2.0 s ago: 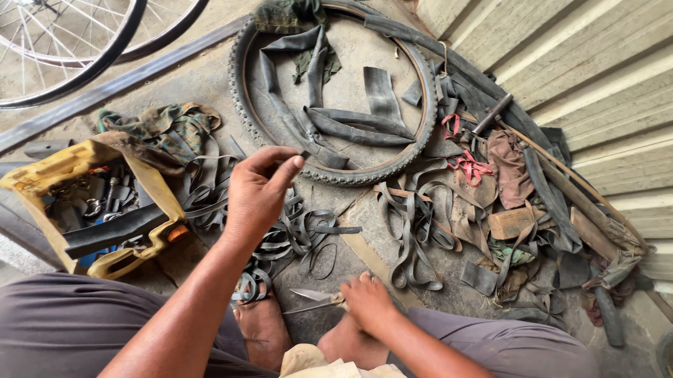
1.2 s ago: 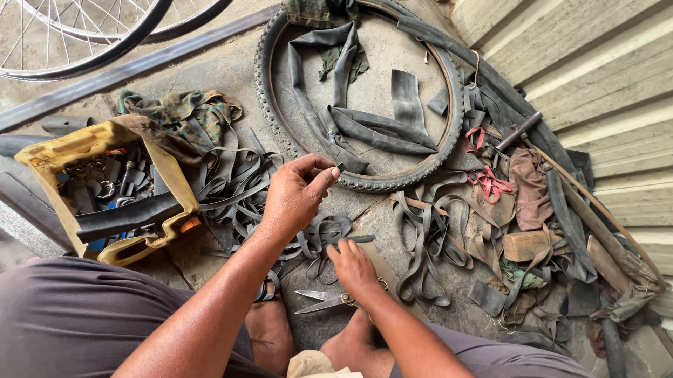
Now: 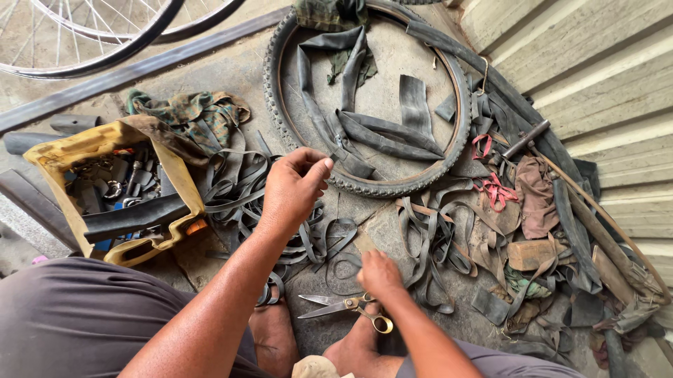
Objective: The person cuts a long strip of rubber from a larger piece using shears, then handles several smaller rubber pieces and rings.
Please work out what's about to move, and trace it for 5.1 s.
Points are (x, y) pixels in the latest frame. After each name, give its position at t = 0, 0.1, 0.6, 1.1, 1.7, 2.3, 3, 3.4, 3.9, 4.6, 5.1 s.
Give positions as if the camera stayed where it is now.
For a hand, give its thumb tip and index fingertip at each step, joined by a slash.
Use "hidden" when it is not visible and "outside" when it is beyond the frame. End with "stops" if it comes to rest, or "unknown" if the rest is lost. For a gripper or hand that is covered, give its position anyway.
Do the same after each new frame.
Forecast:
long narrow dark rubber strip: (331, 160) (323, 152) (324, 167) (335, 186) (348, 196) (260, 118) (338, 224) (407, 249) (434, 231) (502, 245) (476, 234)
left hand: (330, 160)/(328, 166) (323, 155)/(321, 161) (324, 167)/(322, 173) (317, 133)/(320, 135) (331, 194)/(322, 153) (269, 140)/(265, 132) (293, 170)/(277, 136) (382, 256)/(382, 256) (351, 224)/(339, 233) (343, 220)/(328, 227) (315, 195)/(297, 201)
right hand: (362, 276)/(366, 262) (377, 274)/(380, 263) (433, 68)/(437, 43) (323, 211)/(313, 195) (374, 211)/(371, 211) (313, 250)/(297, 235) (404, 246)/(398, 232) (441, 253)/(430, 232) (534, 255)/(531, 235) outside outside

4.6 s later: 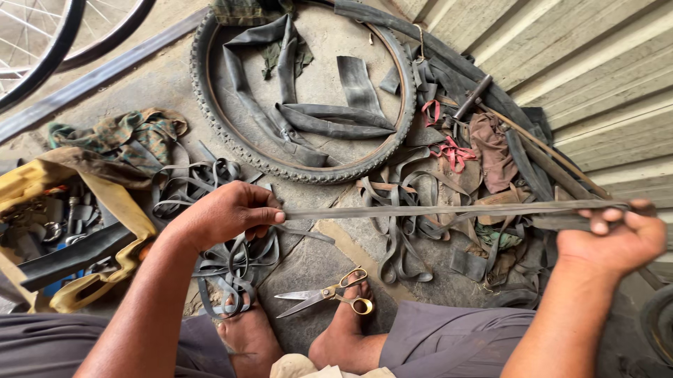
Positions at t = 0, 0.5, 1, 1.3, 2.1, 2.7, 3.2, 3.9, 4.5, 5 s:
long narrow dark rubber strip: (442, 210) (420, 205) (306, 201) (240, 212) (265, 198) (282, 201) hidden hidden hidden hidden
long wide gray rubber strip: (397, 236) (397, 236) (397, 236) (397, 236) (403, 217) (492, 160) (429, 181) (360, 204) (412, 202) (441, 193)
left hand: (285, 217)/(272, 228) (257, 198)/(241, 208) (249, 158)/(248, 172) (244, 176)/(230, 181) (272, 198)/(263, 186) (286, 207)/(283, 193) (333, 190)/(329, 162) (289, 199)/(279, 202) (268, 196)/(251, 199) (263, 193)/(251, 199)
right hand: (633, 216)/(638, 210) (621, 214)/(628, 209) (367, 207)/(360, 194) (272, 248)/(257, 215) (396, 227)/(401, 228) (535, 153)/(532, 150) (437, 177)/(427, 169) (434, 218)/(430, 212) (564, 210)/(559, 206) (629, 196)/(638, 199)

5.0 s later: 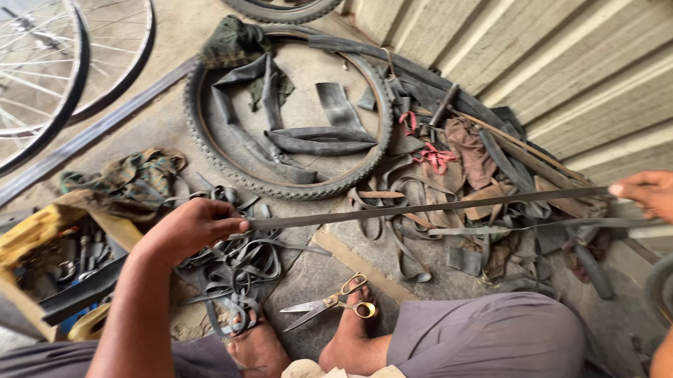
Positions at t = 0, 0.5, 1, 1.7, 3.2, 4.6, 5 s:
brass-handled metal shears: (331, 301) (331, 301) (331, 301) (331, 301) (351, 298) (328, 282) (330, 284)
long wide gray rubber strip: (421, 208) (357, 182) (309, 214) (311, 238) (305, 212) (291, 218) (290, 218)
left hand: (248, 225)/(238, 232) (268, 214)/(275, 220) (312, 235)/(313, 235) (328, 265)/(330, 266) (311, 234)/(310, 233) (302, 231)/(304, 203) (303, 232)/(304, 204)

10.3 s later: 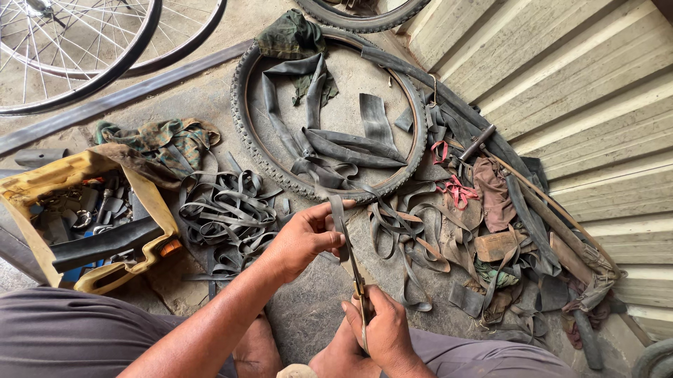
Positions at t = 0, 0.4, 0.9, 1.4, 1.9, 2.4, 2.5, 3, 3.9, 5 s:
long wide gray rubber strip: (339, 214) (331, 211) (337, 214) (324, 200) (334, 211) (340, 219) (339, 218) (329, 208) (334, 210) (337, 219)
left hand: (342, 241)/(353, 205) (335, 227)/(344, 197) (344, 240)/(352, 201) (332, 223)/(340, 192) (341, 236)/(349, 201) (343, 242)/(354, 208) (344, 243)/(355, 208) (336, 227)/(344, 197) (339, 231)/(348, 202) (345, 244)/(353, 209)

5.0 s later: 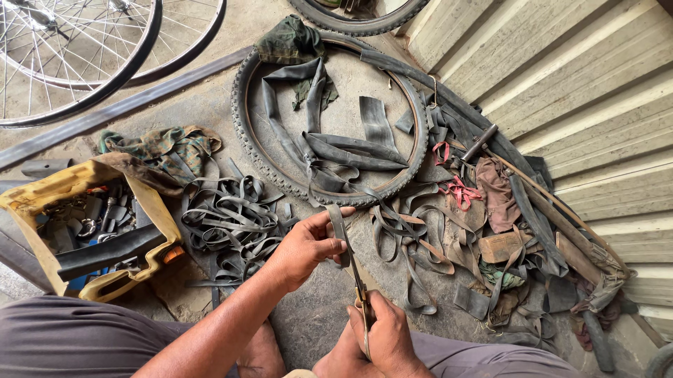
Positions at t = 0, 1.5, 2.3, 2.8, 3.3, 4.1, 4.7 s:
left hand: (345, 247)/(353, 212) (343, 250)/(355, 214) (342, 249)/(353, 213) (337, 238)/(347, 206) (343, 247)/(351, 210) (343, 248)/(353, 212) (336, 237)/(346, 204)

